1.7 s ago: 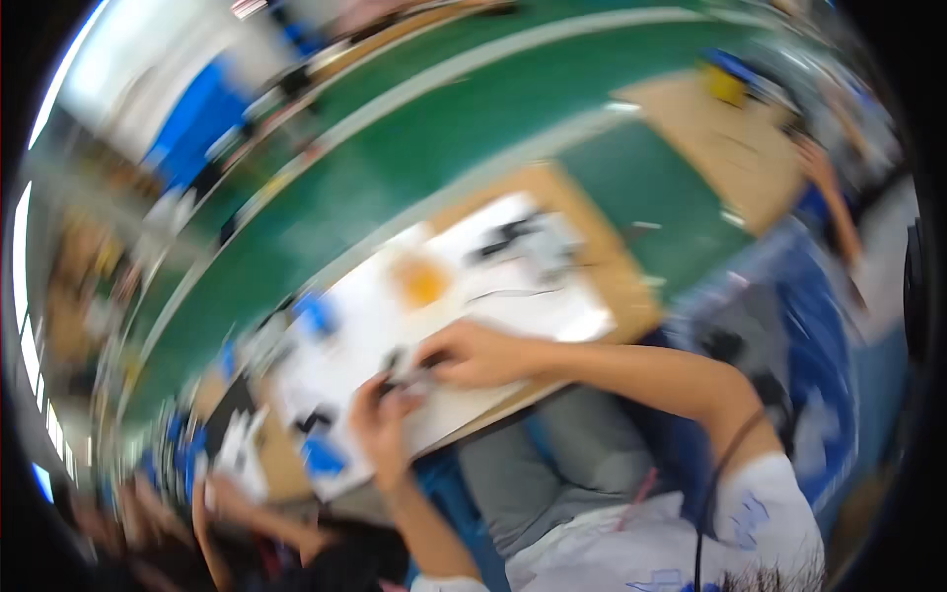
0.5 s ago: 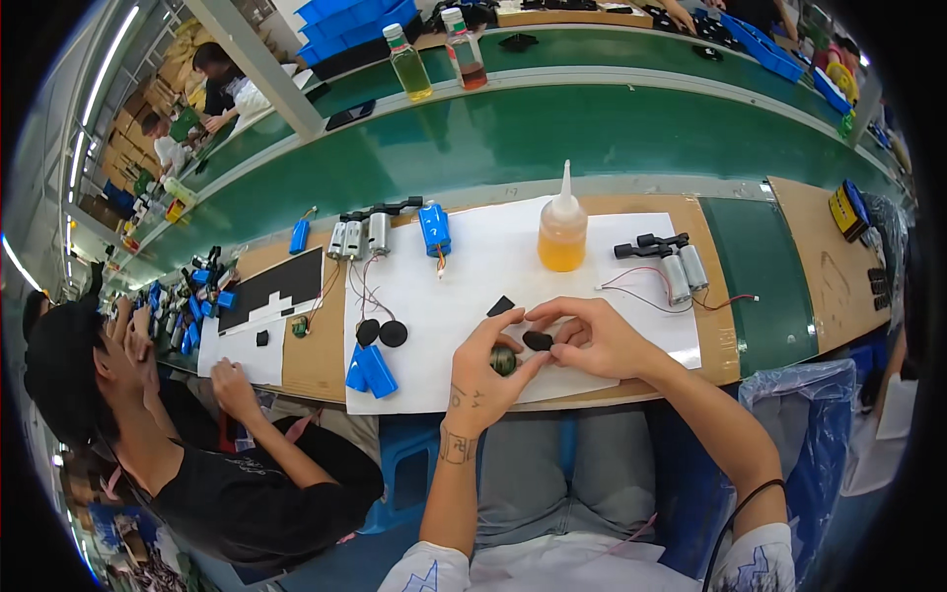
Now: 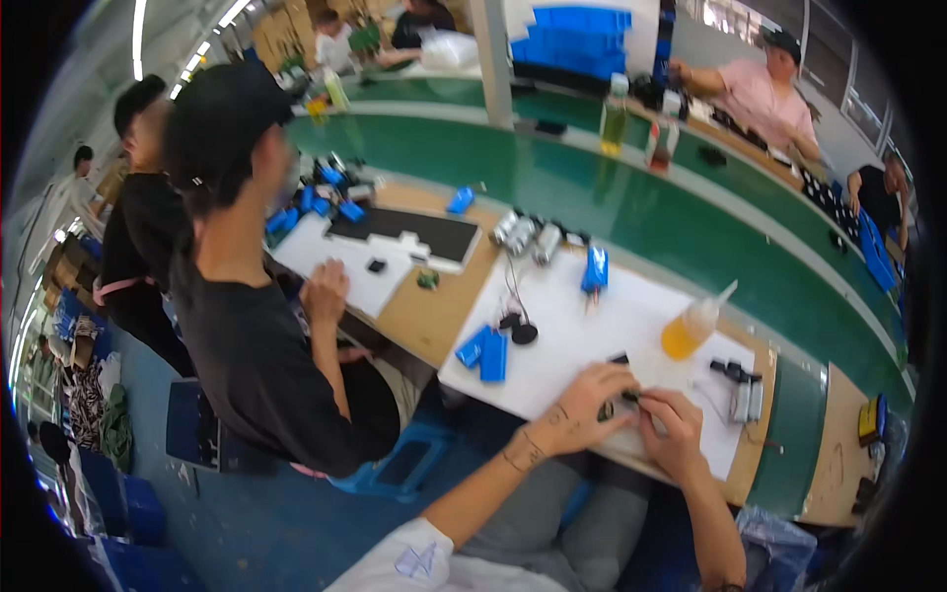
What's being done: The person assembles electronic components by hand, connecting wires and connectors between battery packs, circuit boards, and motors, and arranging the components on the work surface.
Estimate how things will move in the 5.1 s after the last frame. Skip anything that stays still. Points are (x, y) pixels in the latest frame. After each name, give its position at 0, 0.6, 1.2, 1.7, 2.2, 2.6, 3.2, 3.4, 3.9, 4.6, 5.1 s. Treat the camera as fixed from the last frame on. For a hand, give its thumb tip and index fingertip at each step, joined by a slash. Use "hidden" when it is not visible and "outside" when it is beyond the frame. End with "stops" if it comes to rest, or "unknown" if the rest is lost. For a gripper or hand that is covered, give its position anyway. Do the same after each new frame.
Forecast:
squeeze bottle of amber liquid: (690, 327) (690, 327) (690, 327) (690, 327) (690, 327) (690, 327) (685, 320) (742, 319) (809, 389) stops
round green circuit board: (605, 410) (600, 399) (619, 403) (632, 407) (630, 410) (645, 295) stops
round green circuit board: (630, 397) (633, 391) hidden hidden hidden (659, 303) (659, 298) stops
left hand: (627, 418)/(635, 382) (598, 417)/(604, 388) (649, 420)/(658, 393) (633, 422)/(636, 393) (611, 420)/(630, 396) (645, 318)/(652, 300) (688, 333)/(688, 291) (742, 324)/(739, 287) (804, 410)/(814, 367) (547, 325)/(512, 281) (528, 348)/(514, 311)
right hand: (642, 410)/(644, 401) (640, 419)/(640, 403) (667, 413)/(668, 392) (657, 404)/(657, 388) (650, 404)/(650, 391) (660, 400)/(661, 385) (634, 408)/(637, 396) (607, 415)/(612, 404) (589, 416)/(580, 391) (756, 409)/(773, 367) (699, 347)/(698, 324)

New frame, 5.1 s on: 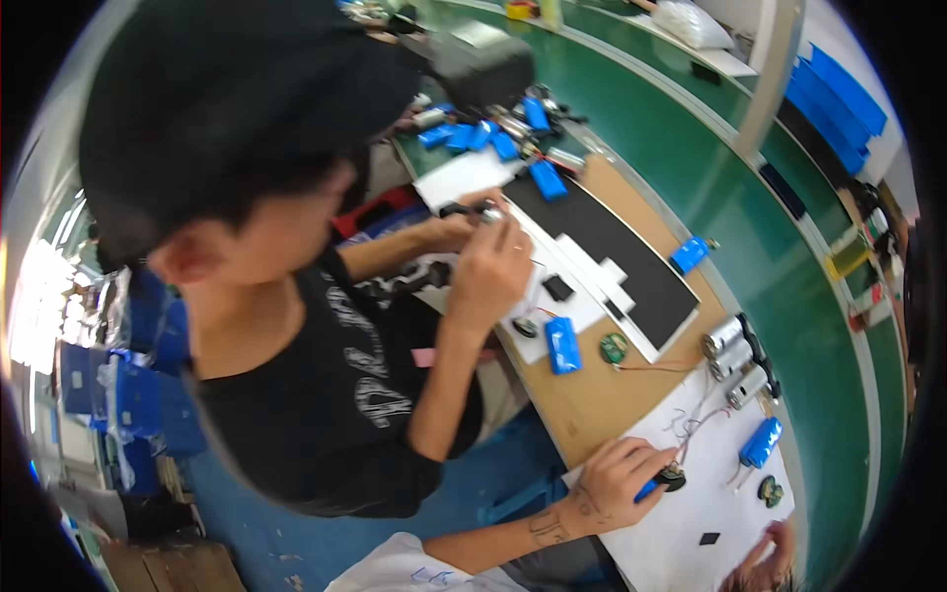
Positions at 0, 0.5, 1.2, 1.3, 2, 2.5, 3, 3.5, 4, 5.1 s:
round circuit board with black foam backing: (673, 480) (673, 470) (715, 483) (712, 479) (682, 488) (674, 490) (670, 486) (671, 484) (673, 486) (676, 476)
blue battery pack: hidden hidden hidden (698, 540) (700, 551) (699, 547) (711, 540) (711, 540) (711, 540) (726, 444)
left hand: (656, 485)/(673, 448) (664, 467)/(671, 443) (710, 495)/(712, 473) (705, 486)/(706, 469) (675, 503)/(694, 467) (659, 504)/(679, 465) (659, 498)/(686, 477) (658, 497)/(682, 476) (666, 503)/(686, 472) (667, 485)/(694, 493)
right hand: (756, 549)/(773, 531) (672, 509)/(675, 502) (693, 495)/(715, 473) (695, 499)/(714, 480) (691, 502)/(700, 486) (686, 498)/(695, 486) (689, 502)/(700, 490) (681, 502)/(689, 493) (676, 503)/(695, 492) (702, 485)/(722, 458)

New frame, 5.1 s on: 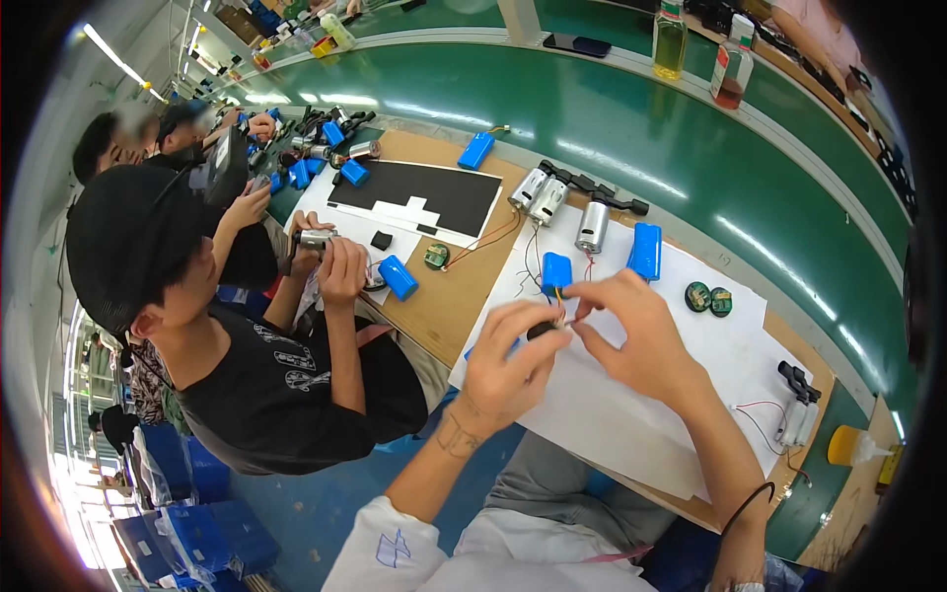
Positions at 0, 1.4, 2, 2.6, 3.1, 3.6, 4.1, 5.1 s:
round circuit board with black foam backing: (543, 332) (569, 360) (546, 359) (549, 356) (562, 357) (564, 360) (550, 361) (564, 367)
blue battery pack: (556, 274) (564, 295) (564, 295) (564, 295) (564, 295) (564, 295) (564, 295) (572, 299)
left hand: (548, 346)/(564, 337) (572, 378)/(564, 337) (555, 377)/(546, 332) (551, 372)/(542, 333) (565, 375)/(558, 331) (567, 374)/(560, 337) (553, 379)/(549, 335) (573, 379)/(557, 348)
right hand: (585, 328)/(575, 290) (590, 369)/(580, 355) (572, 371)/(560, 350) (572, 364)/(563, 348) (579, 364)/(569, 348) (584, 364)/(574, 349) (573, 374)/(563, 349) (585, 332)/(558, 276)

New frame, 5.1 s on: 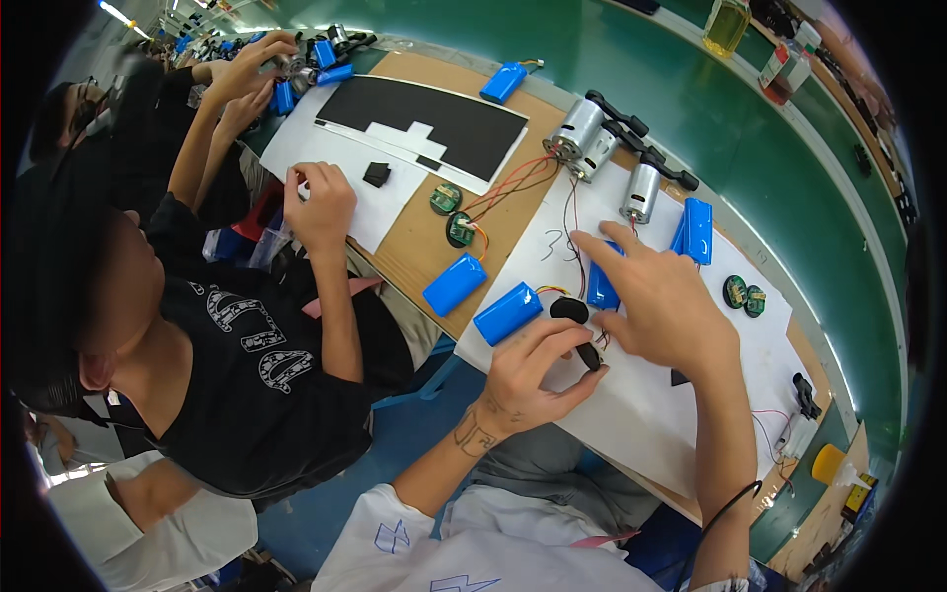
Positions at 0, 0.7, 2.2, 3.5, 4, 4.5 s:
round circuit board with black foam backing: (589, 355) (579, 344) (585, 358) (572, 342) (572, 319) (565, 329)
blue battery pack: (605, 277) (634, 372) (629, 410) (632, 414) (737, 207) (700, 239)
blue battery pack: (697, 231) (697, 231) (697, 231) (697, 231) (697, 231) (667, 237)
left hand: (595, 367)/(586, 335) (579, 355)/(576, 339) (581, 388)/(593, 333) (574, 365)/(581, 315) (570, 343)/(578, 301) (565, 350)/(567, 304)
right hand: (613, 315)/(591, 247) (639, 380)/(634, 339) (604, 365)/(609, 363) (618, 372)/(618, 346) (760, 195)/(755, 182) (681, 328)/(679, 312)

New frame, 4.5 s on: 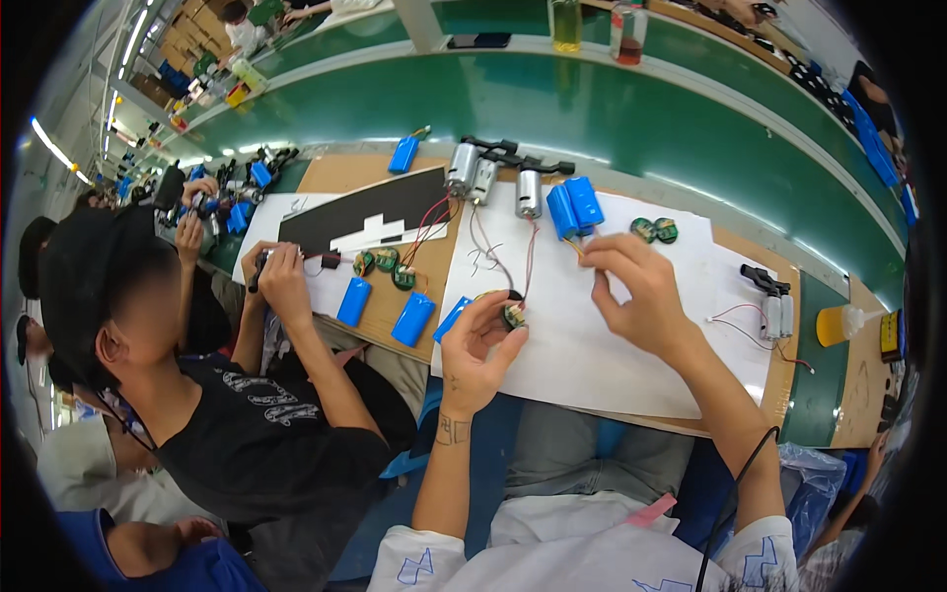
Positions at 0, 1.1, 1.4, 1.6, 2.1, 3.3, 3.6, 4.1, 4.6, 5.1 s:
round circuit board with black foam backing: (513, 315) (518, 311) (517, 312) (520, 314) (519, 321) (675, 277) (678, 239) stops
left hand: (520, 331)/(507, 295) (533, 340)/(507, 294) (530, 337)/(507, 292) (528, 336)/(510, 292) (517, 347)/(508, 306) (579, 344)/(578, 334) (580, 343)/(580, 335) (581, 301)/(584, 285) (507, 334)/(506, 324) (512, 255)/(499, 242)
right hand: (603, 272)/(590, 258) (540, 325)/(534, 307) (536, 327)/(529, 309) (536, 333)/(532, 317) (546, 336)/(548, 327) (670, 286)/(674, 265) (673, 260)/(682, 227) (639, 300)/(631, 282) (638, 307)/(627, 292) (597, 271)/(587, 251)

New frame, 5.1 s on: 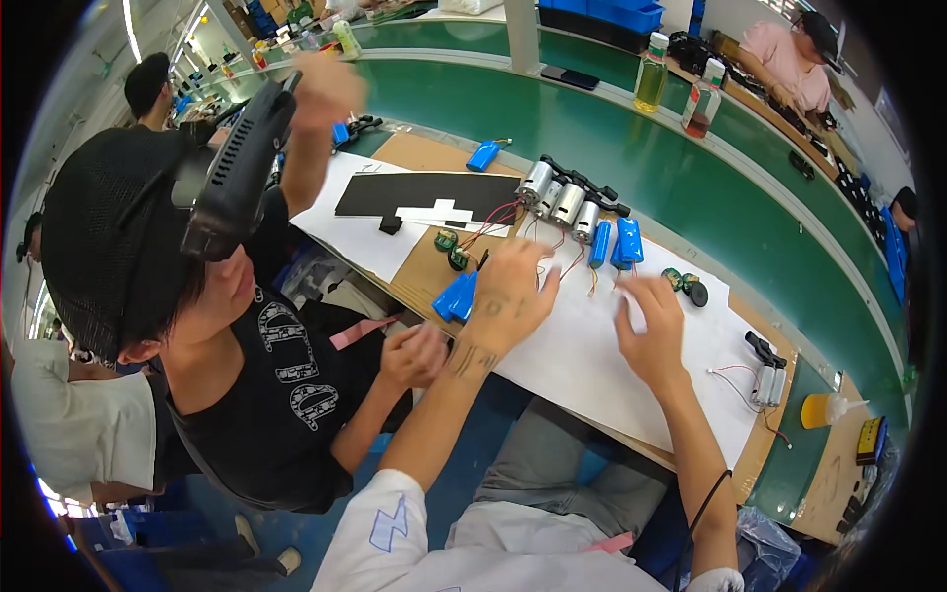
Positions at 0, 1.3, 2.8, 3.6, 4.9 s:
blue battery pack: (599, 244) hidden (596, 229) (583, 232) (583, 232)
silver motor with black crank and wires: (586, 221) (720, 255) hidden (750, 363) (750, 363)
round circuit board with black foam backing: (528, 302) (528, 302) (528, 302) (528, 302) (570, 281)
left hand: (557, 269)/(548, 255) (569, 254)/(576, 233) (606, 286)/(619, 236) (500, 310)/(480, 282) (552, 291)/(558, 278)
right hand: (624, 304)/(621, 283) (692, 287)/(734, 231) (758, 340)/(766, 318) (619, 333)/(611, 324) (571, 299)/(573, 272)

